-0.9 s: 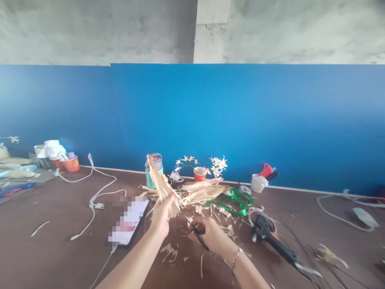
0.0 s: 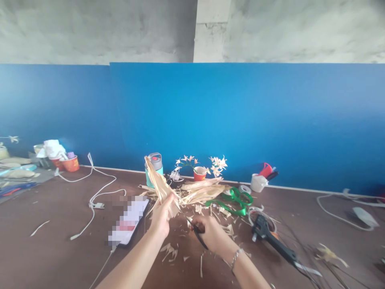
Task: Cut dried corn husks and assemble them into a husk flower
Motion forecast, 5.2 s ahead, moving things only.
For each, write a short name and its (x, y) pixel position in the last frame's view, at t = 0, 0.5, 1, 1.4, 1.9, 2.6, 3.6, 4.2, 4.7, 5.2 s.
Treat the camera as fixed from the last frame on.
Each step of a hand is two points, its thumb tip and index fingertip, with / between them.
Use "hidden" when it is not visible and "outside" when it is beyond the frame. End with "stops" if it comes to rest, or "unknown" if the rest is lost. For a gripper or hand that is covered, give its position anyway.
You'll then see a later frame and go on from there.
dried corn husk: (161, 187) (161, 188) (162, 189) (161, 192) (161, 193) (162, 195) (168, 194) (169, 195) (164, 192) (161, 185)
left hand: (174, 194)/(172, 193) (175, 194)/(172, 193) (175, 195)/(173, 193) (175, 195)/(174, 196) (175, 196)/(175, 198) (176, 197)/(177, 199) (182, 202)/(180, 202) (183, 203)/(180, 202) (177, 198)/(175, 197) (174, 194)/(172, 195)
right hand: (193, 235)/(191, 234) (192, 234)/(192, 234) (192, 233)/(191, 233) (191, 234)/(190, 233) (190, 233)/(190, 232) (190, 231)/(190, 231) (190, 228)/(188, 224) (190, 227)/(186, 223) (187, 231)/(189, 228) (188, 234)/(191, 232)

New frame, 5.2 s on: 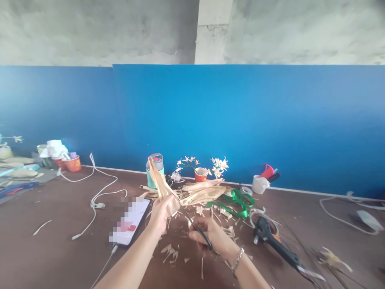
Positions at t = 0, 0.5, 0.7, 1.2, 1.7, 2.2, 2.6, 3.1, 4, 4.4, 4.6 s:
dried corn husk: (162, 186) (168, 188) (169, 189) (167, 188) (170, 190) (171, 192) (171, 193) (172, 194) (162, 191) stops
left hand: (175, 195)/(173, 195) (177, 199)/(175, 197) (176, 200)/(175, 197) (177, 198)/(175, 196) (179, 201)/(177, 198) (179, 202)/(177, 199) (178, 203)/(178, 201) (178, 204)/(178, 202) (177, 198)/(176, 200) stops
right hand: (189, 235)/(192, 234) (191, 235)/(194, 234) (191, 235)/(194, 234) (191, 236)/(193, 234) (192, 236)/(194, 235) (193, 237)/(195, 236) (194, 240)/(195, 239) (195, 242)/(196, 240) (189, 239)/(192, 238) (188, 234)/(191, 235) (188, 233)/(191, 235)

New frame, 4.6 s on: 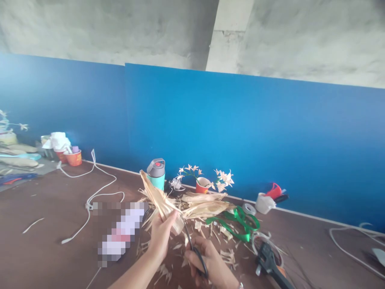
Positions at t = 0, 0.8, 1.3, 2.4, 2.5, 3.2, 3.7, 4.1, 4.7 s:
dried corn husk: (161, 201) (160, 202) (161, 202) (168, 199) (168, 199) (170, 201) (170, 201) (165, 198) (166, 199)
black-handled scissors: (192, 248) (192, 246) (193, 246) (194, 248) (194, 248) (194, 249) (195, 252) (197, 258) (196, 258)
right hand: (184, 251)/(187, 252) (183, 247)/(188, 251) (183, 250)/(188, 252) (187, 256)/(191, 257) (187, 257)/(191, 256) (188, 258)/(190, 258) (191, 259)/(192, 262) (189, 263)/(190, 263) (190, 262)/(192, 266)

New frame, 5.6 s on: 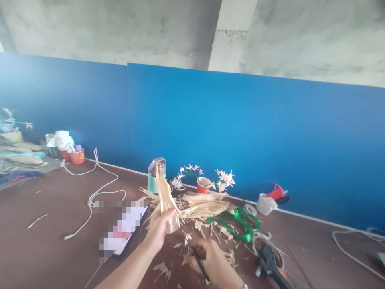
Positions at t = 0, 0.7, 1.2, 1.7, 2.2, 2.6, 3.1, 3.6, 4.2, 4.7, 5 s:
dried corn husk: (165, 197) (164, 198) (164, 200) (164, 201) (165, 202) (166, 203) (167, 202) (163, 204) (167, 207) stops
right hand: (192, 261)/(195, 264) (190, 258)/(191, 260) (190, 256)/(190, 259) (190, 255)/(190, 257) stops

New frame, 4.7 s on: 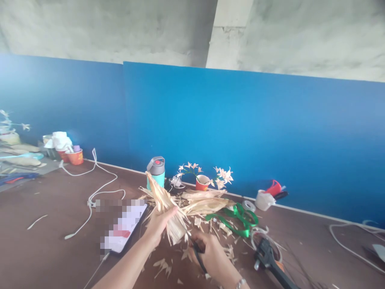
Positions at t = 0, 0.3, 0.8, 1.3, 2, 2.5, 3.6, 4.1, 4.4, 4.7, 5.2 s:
dried corn husk: (166, 206) (166, 206) (165, 206) (164, 207) (164, 208) (158, 201) (165, 205) stops
black-handled scissors: (195, 247) (195, 247) (195, 246) (194, 245) (194, 245) (199, 251) stops
left hand: (178, 208)/(179, 209) (177, 207)/(178, 204) (176, 207)/(177, 207) (176, 208)/(177, 209) (176, 209)/(177, 208) (171, 201)/(171, 200) (177, 207)/(175, 209) (175, 208)/(170, 208) unknown
right hand: (192, 251)/(192, 252) (192, 250)/(192, 251) (192, 251)/(190, 249) (191, 248)/(190, 248) (191, 246)/(189, 247) (192, 254)/(192, 254) (198, 261)/(195, 259) stops

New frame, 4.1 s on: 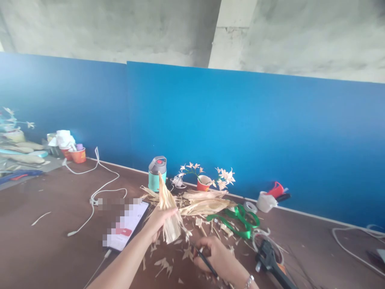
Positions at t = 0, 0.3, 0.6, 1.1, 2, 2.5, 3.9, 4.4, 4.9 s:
black-handled scissors: (200, 254) (200, 254) (200, 255) (200, 254) (194, 246) (194, 244) (196, 246) (197, 250) (198, 252)
right hand: (196, 262)/(195, 259) (196, 261)/(194, 259) (196, 261)/(195, 259) (196, 261)/(195, 259) (186, 253)/(189, 253) (186, 251)/(190, 250) (189, 253)/(192, 255) (191, 257)/(194, 258) (195, 263)/(194, 261)

